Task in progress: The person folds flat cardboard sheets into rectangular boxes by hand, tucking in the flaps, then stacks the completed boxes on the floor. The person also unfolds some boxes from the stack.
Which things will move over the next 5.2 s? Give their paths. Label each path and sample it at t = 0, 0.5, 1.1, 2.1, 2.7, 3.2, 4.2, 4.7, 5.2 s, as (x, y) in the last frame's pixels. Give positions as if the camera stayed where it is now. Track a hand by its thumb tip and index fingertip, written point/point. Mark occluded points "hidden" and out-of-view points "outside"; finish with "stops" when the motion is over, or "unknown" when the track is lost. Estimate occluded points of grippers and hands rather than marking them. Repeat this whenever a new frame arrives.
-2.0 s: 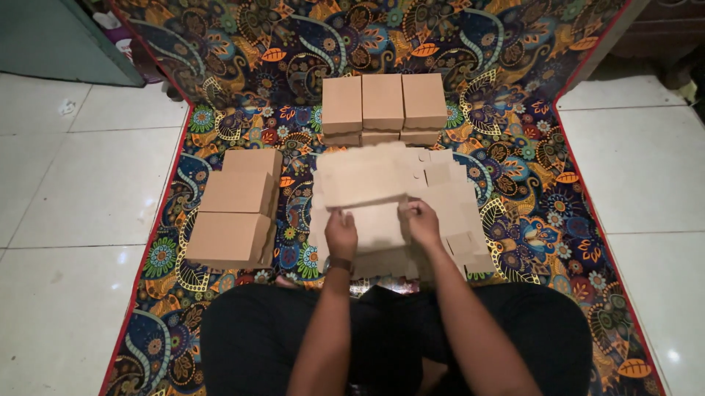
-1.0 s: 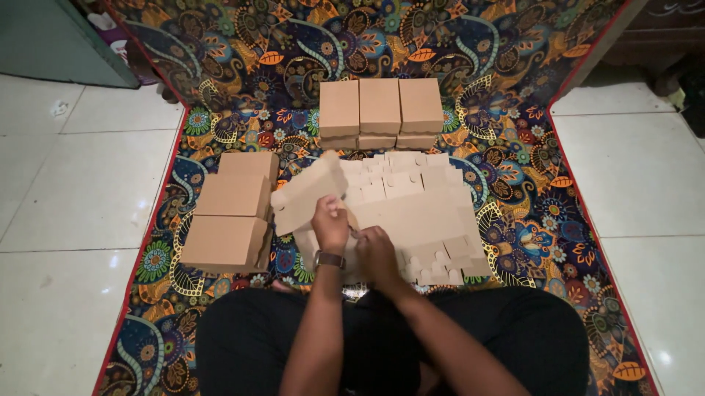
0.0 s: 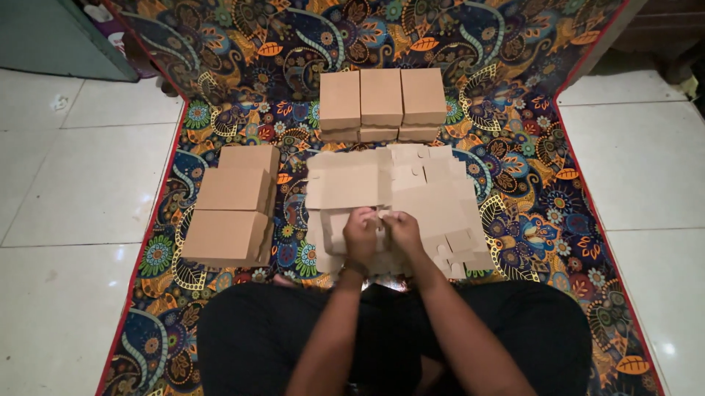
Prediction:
brown cardboard box with scalloped lid: (348, 207) (348, 207) (350, 208) (363, 211) (373, 213) (392, 216) (395, 208) (397, 210) (406, 216)
left hand: (372, 219)/(371, 210) (374, 220)/(368, 209) (379, 223)/(373, 210) (368, 215)/(368, 211) (348, 204)/(343, 188) (373, 205)/(382, 193) (375, 198)/(379, 198) (387, 204)/(378, 193) (378, 206)/(371, 185)
right hand: (382, 221)/(386, 226) (378, 222)/(386, 229) (376, 226)/(382, 232) (390, 222)/(392, 224) (393, 205)/(398, 206) (401, 189)/(402, 195) (381, 201)/(383, 202) (385, 206)/(390, 200) (383, 207)/(382, 203)

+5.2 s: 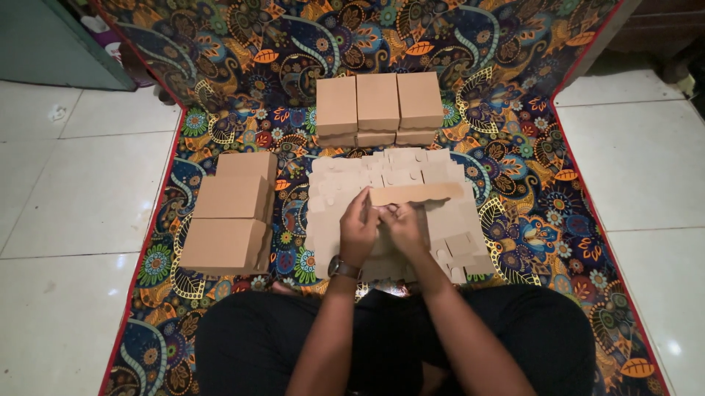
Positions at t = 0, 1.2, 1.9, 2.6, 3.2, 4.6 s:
brown cardboard box with scalloped lid: (405, 218) (362, 216) (349, 214) (349, 215) (342, 212) (342, 208)
left hand: (377, 209)/(370, 187) (390, 206)/(380, 212) (379, 211)/(370, 208) (364, 210)/(364, 202) (373, 210)/(377, 205) (373, 209)/(375, 200)
right hand: (382, 209)/(381, 205) (398, 202)/(399, 199) (394, 202)/(392, 200) (393, 202)/(388, 202) (379, 212)/(378, 204) (385, 205)/(383, 206)

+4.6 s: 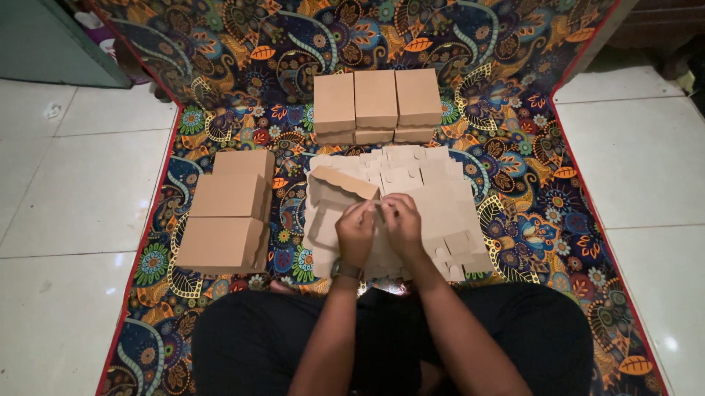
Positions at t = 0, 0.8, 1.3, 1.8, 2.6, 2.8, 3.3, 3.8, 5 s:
brown cardboard box with scalloped lid: (340, 207) (343, 208) (342, 211) (349, 207) (371, 207) (375, 211) (371, 225) (369, 225) (362, 216)
left hand: (371, 207)/(373, 199) (378, 209)/(373, 199) (375, 210)/(371, 194) (388, 221)/(385, 196) (337, 208)/(340, 189) (337, 213)/(342, 193) (335, 219)/(345, 212) (332, 232)/(339, 201) (344, 202)/(332, 205)
right hand: (383, 204)/(381, 204) (381, 204)/(379, 203) (380, 204)/(379, 202) (380, 206)/(386, 202) (404, 198)/(409, 169) (409, 202)/(407, 177) (402, 224)/(393, 211) (400, 247)/(384, 212) (371, 253)/(364, 210)

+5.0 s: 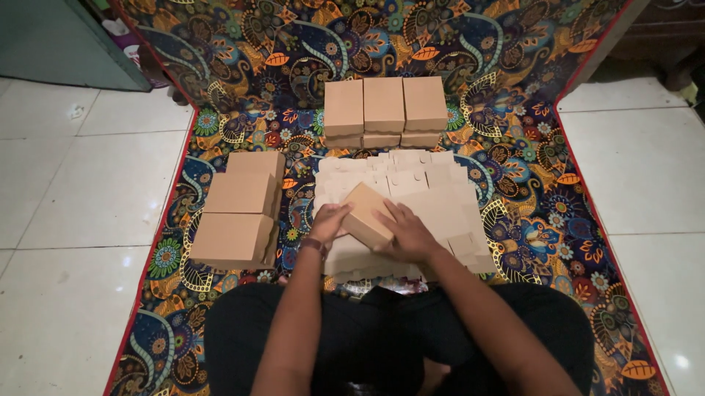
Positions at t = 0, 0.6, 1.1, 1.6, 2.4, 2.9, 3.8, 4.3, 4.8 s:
brown cardboard box with scalloped lid: (369, 217) (363, 193) (272, 118) (222, 143) (243, 154) stops
flat die-cut cardboard sheet: (404, 220) (404, 220) (404, 220) (404, 220) (388, 221) (394, 223) (390, 216) (387, 219) (374, 166)
left hand: (353, 203)/(341, 206) (337, 187)/(326, 190) (248, 166)/(213, 159) (246, 182)/(203, 175) (336, 227)/(316, 219) (330, 229)/(325, 228) (322, 216)/(310, 214) (310, 206)/(308, 209) (263, 179)/(279, 168)
right hand: (377, 252)/(372, 211) (388, 202)/(402, 185) (307, 131)/(334, 116) (253, 144)/(272, 132) (441, 230)/(458, 225) (454, 228)/(463, 225) (460, 220)/(466, 219) (465, 205)/(466, 211) (464, 195)/(473, 179)

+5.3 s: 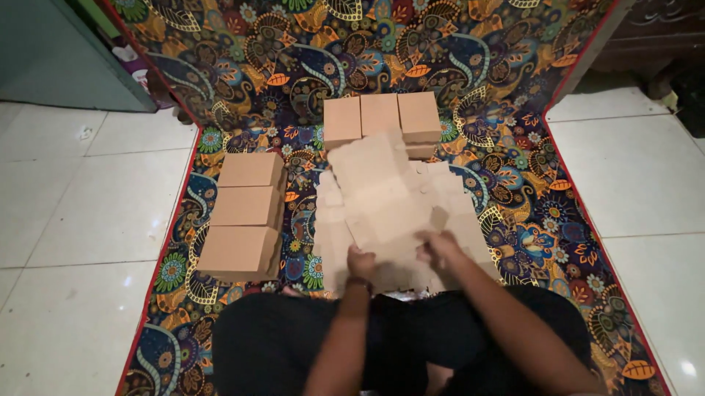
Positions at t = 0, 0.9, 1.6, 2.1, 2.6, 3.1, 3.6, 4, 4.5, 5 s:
flat die-cut cardboard sheet: (384, 204) (381, 212) (381, 215) (384, 221) (385, 226) (385, 228) (389, 236) (381, 228) (390, 254) (387, 263)
left hand: (375, 249)/(353, 238) (381, 255)/(376, 255) (367, 251)/(347, 236) (376, 261)/(371, 237) (359, 235)/(363, 228) (368, 243)/(348, 230) (377, 253)/(373, 237) (361, 239)/(365, 242) (369, 252)/(366, 237) (375, 256)/(369, 236)
right hand: (419, 236)/(424, 241) (404, 255)/(410, 251) (416, 245)/(430, 240) (403, 259)/(397, 242) (407, 235)/(410, 242) (406, 243)/(419, 227) (406, 250)/(405, 243) (416, 239)/(418, 244) (404, 246)/(417, 224) (403, 254)/(402, 235)

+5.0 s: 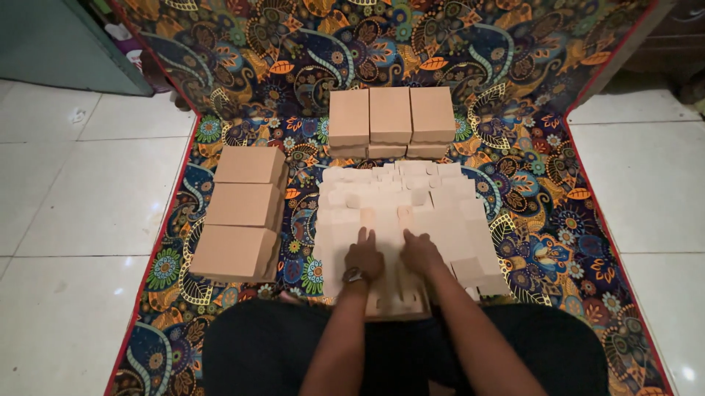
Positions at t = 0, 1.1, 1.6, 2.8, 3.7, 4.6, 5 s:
flat die-cut cardboard sheet: (389, 259) (392, 277) (392, 284) (374, 228) (376, 228) (376, 223) (378, 238)
left hand: (377, 251)/(371, 230) (372, 237)/(355, 223) (380, 242)/(366, 225) (362, 304)/(371, 259) (366, 248)/(367, 240) (372, 274)/(370, 250) (365, 263)/(358, 264)
right hand: (406, 249)/(405, 230) (404, 245)/(410, 221) (400, 248)/(409, 225) (403, 296)/(398, 268) (394, 249)/(394, 246) (396, 271)/(403, 258) (402, 268)/(395, 258)

